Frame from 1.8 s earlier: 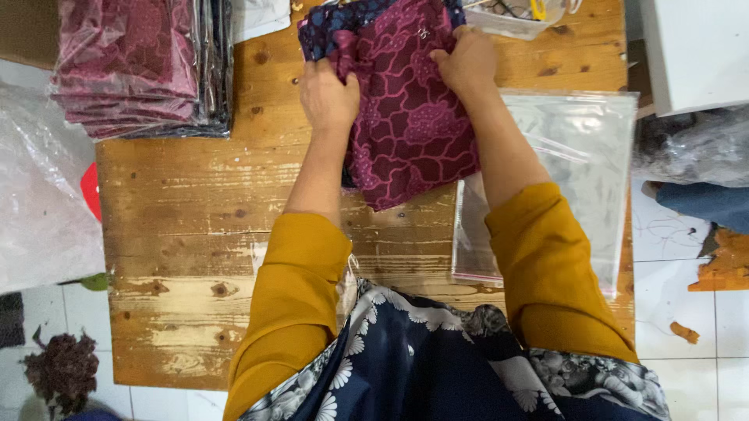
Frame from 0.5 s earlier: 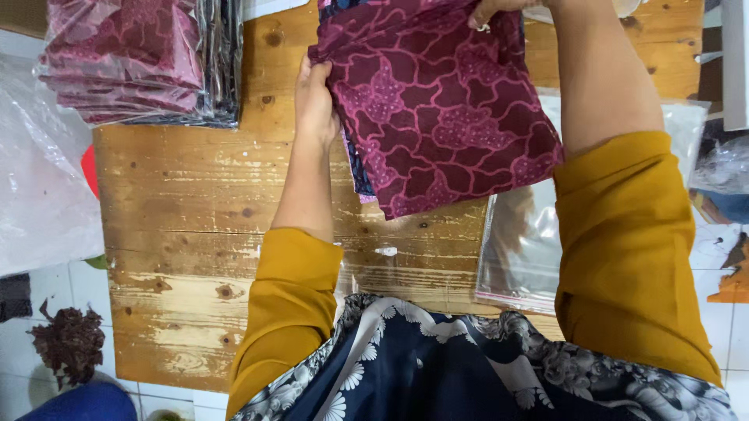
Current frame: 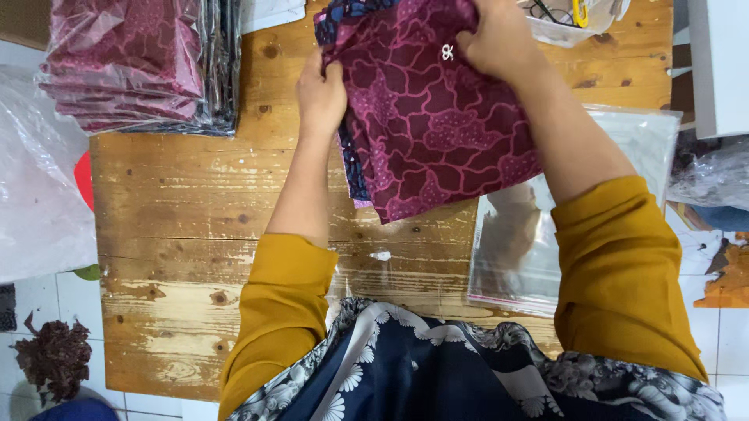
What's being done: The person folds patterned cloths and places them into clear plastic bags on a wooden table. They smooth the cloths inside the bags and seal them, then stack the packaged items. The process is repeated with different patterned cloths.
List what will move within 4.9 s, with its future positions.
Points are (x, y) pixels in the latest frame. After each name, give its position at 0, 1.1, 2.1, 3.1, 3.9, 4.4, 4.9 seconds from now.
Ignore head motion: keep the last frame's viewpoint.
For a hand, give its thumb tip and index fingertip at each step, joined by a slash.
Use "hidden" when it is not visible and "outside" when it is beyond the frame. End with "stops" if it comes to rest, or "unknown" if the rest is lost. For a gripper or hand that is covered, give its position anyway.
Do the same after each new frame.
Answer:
maroon patterned cloth: (431, 111) (432, 105) (431, 109) (426, 129) (426, 129) (440, 131) (441, 120)
left hand: (334, 65)/(334, 52) (335, 61)/(337, 56) (352, 55)/(336, 39) (386, 187)/(366, 192) (358, 88)/(338, 85) (376, 89)/(363, 91) (355, 78)/(342, 81)
right hand: (461, 41)/(464, 3) (480, 9)/outside (473, 24)/(483, 30) (496, 142)/(514, 118) (459, 76)/(468, 65) (424, 94)/(406, 32) (472, 45)/(471, 20)

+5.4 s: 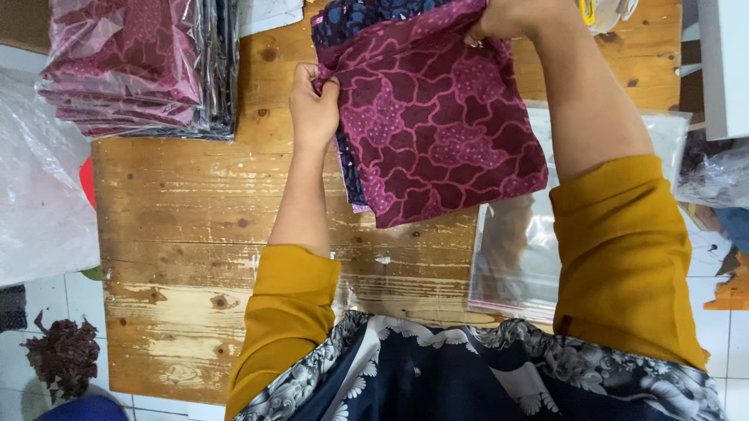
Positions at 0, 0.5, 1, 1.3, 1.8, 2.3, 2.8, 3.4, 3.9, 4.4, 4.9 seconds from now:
maroon patterned cloth: (433, 117) (430, 145) (462, 163) (503, 269) outside outside outside (380, 388) (373, 370) (373, 363) (379, 344)
clear plastic bag: (351, 287) (351, 287) (351, 287) (335, 296) (353, 300) (326, 326) (336, 284) (338, 292) (337, 297) (341, 302) (367, 268)
left hand: (332, 78)/(326, 76) (383, 71)/(374, 67) (362, 249)/(367, 237) (342, 357)/(343, 339) (339, 369)/(338, 359) (322, 382)/(330, 365) (339, 337)/(347, 329) (334, 343)/(334, 333) (337, 345)/(334, 334) (357, 371)/(363, 361) (305, 351)/(301, 323)
right hand: (471, 41)/(492, 16) (394, 71)/(394, 33) (454, 123)/(468, 78) (512, 238)/(521, 214) outside outside outside (369, 360)/(361, 338) (368, 342)/(369, 313) (376, 335)/(380, 317) (377, 309)/(373, 297)

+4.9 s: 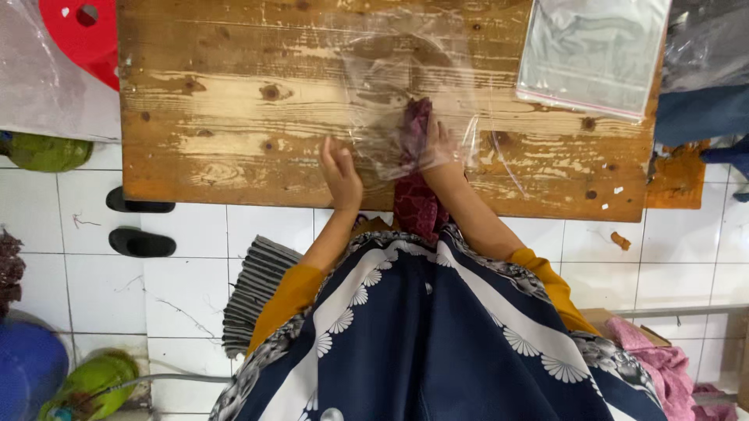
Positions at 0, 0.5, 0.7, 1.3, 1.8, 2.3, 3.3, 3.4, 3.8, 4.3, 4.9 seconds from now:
maroon patterned cloth: (417, 175) (413, 168) (410, 162) (418, 150) (419, 148) (420, 157) (418, 150) (417, 148) (410, 145) (406, 150) (410, 156)
clear plastic bag: (410, 94) (399, 77) (398, 76) (397, 70) (396, 86) (395, 93) stops
left hand: (359, 148)/(348, 130) (373, 148)/(360, 138) (373, 147)/(356, 140) (360, 142)/(358, 141) (373, 172)/(350, 136) (365, 167)/(360, 145) (360, 170)/(359, 162) (361, 170)/(358, 160) (357, 173)/(355, 160) (357, 171)/(353, 167) (365, 172)/(348, 168)
right hand: (416, 138)/(420, 114) (410, 129)/(417, 93) (396, 160)/(412, 116) (413, 152)/(434, 123) (386, 186)/(371, 166) (422, 168)/(434, 155) (368, 164)/(368, 135) (366, 157)/(369, 124) (404, 196)/(403, 174) (402, 165)/(421, 135) (457, 157)/(471, 151)

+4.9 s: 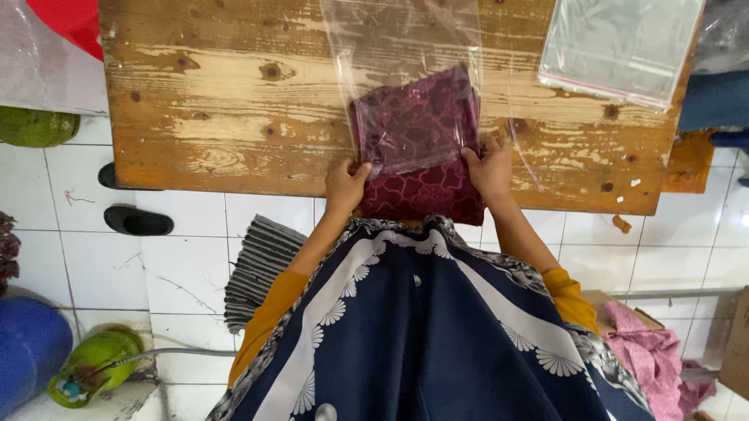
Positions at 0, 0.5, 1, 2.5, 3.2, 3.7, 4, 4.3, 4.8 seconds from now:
maroon patterned cloth: (418, 146) (419, 153) (434, 142) (426, 107) (422, 104) (420, 98) (427, 92) (429, 87) (415, 81)
clear plastic bag: (406, 82) (416, 82) (430, 51) (418, 19) (413, 27) (416, 22) (419, 13) (419, 26) (416, 15)
left hand: (369, 162)/(350, 156) (368, 164)/(366, 166) (374, 138)/(372, 130) (382, 125)/(366, 119) (374, 118)/(353, 111) (418, 111)/(418, 96) (430, 93)/(429, 89) (440, 98)/(438, 94) (431, 101)/(432, 97)
right hand: (467, 148)/(482, 143) (470, 160)/(468, 155) (484, 120)/(478, 121) (480, 84)/(476, 81) (446, 144)/(446, 134) (434, 151)/(429, 124) (420, 143)/(421, 115) (432, 101)/(448, 67) (439, 89)/(439, 71)

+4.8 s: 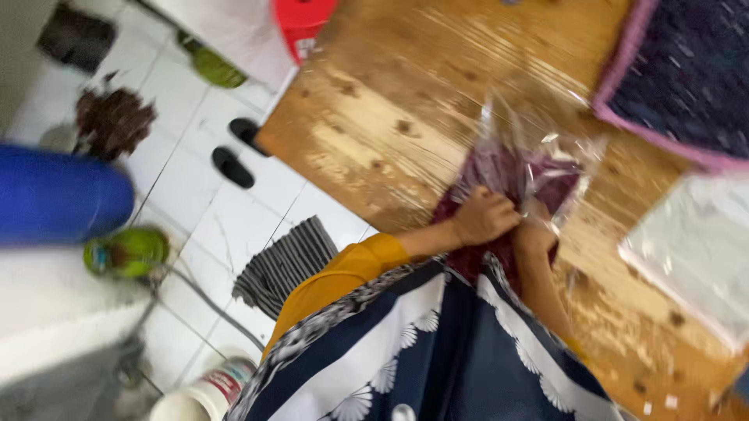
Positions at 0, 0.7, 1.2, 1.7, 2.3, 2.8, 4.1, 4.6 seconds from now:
maroon patterned cloth: (506, 199) (512, 221) (499, 219) (496, 226) (495, 233) (516, 239) (486, 310) (485, 307)
clear plastic bag: (532, 152) (536, 182) (524, 164) (518, 171) (520, 176) (534, 164) (485, 222) (487, 219)
left hand: (512, 223)/(514, 220) (518, 252)/(522, 242) (446, 204)/(441, 194) (434, 214)/(436, 212) (440, 227)/(439, 230) (459, 193)/(469, 202) (422, 269)/(438, 283) (422, 269)/(439, 284)
right hand: (523, 214)/(530, 201) (507, 234)/(526, 210) (541, 243)/(554, 243) (541, 252)/(537, 246) (538, 263)/(540, 253) (595, 234)/(581, 232) (542, 356)/(548, 328) (543, 335)/(538, 316)

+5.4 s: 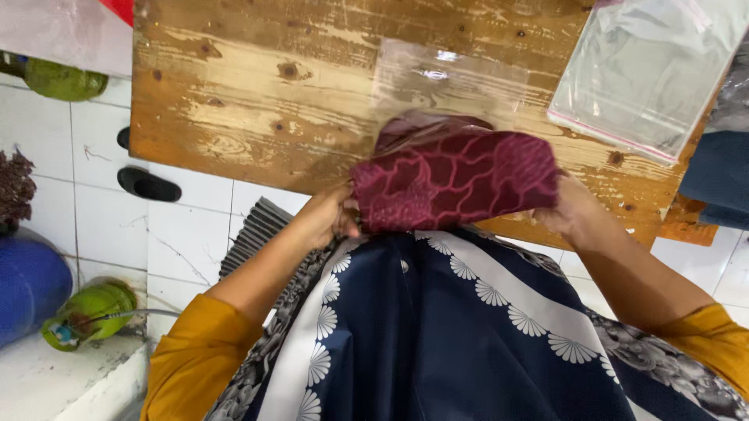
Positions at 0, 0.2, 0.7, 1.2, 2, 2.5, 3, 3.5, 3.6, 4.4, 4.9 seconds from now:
maroon patterned cloth: (451, 175) (436, 176) (440, 165) (395, 115) (414, 110) (416, 118) (417, 120) (412, 116) (413, 115) (408, 112) (405, 113)
clear plastic bag: (447, 96) (457, 120) (450, 126) (406, 80) (423, 65) (419, 66) (418, 64) (420, 51) (419, 50) (414, 67) (411, 66)
left hand: (347, 184)/(364, 190) (353, 175)/(369, 187) (381, 167)/(377, 171) (334, 130)/(340, 137) (403, 126)/(398, 121) (367, 108)/(358, 92) (354, 82)/(353, 72) (365, 76)/(363, 53) (376, 94)/(380, 69) (342, 135)/(335, 127) (344, 124)/(335, 113)
right hand: (519, 173)/(506, 162) (505, 187)/(500, 178) (486, 176)/(474, 175) (461, 137)/(469, 100) (440, 176)/(432, 165) (413, 128)/(441, 99) (370, 123)/(381, 106) (357, 98)/(374, 63) (372, 98)/(381, 67) (445, 145)/(449, 138) (354, 131)/(349, 122)

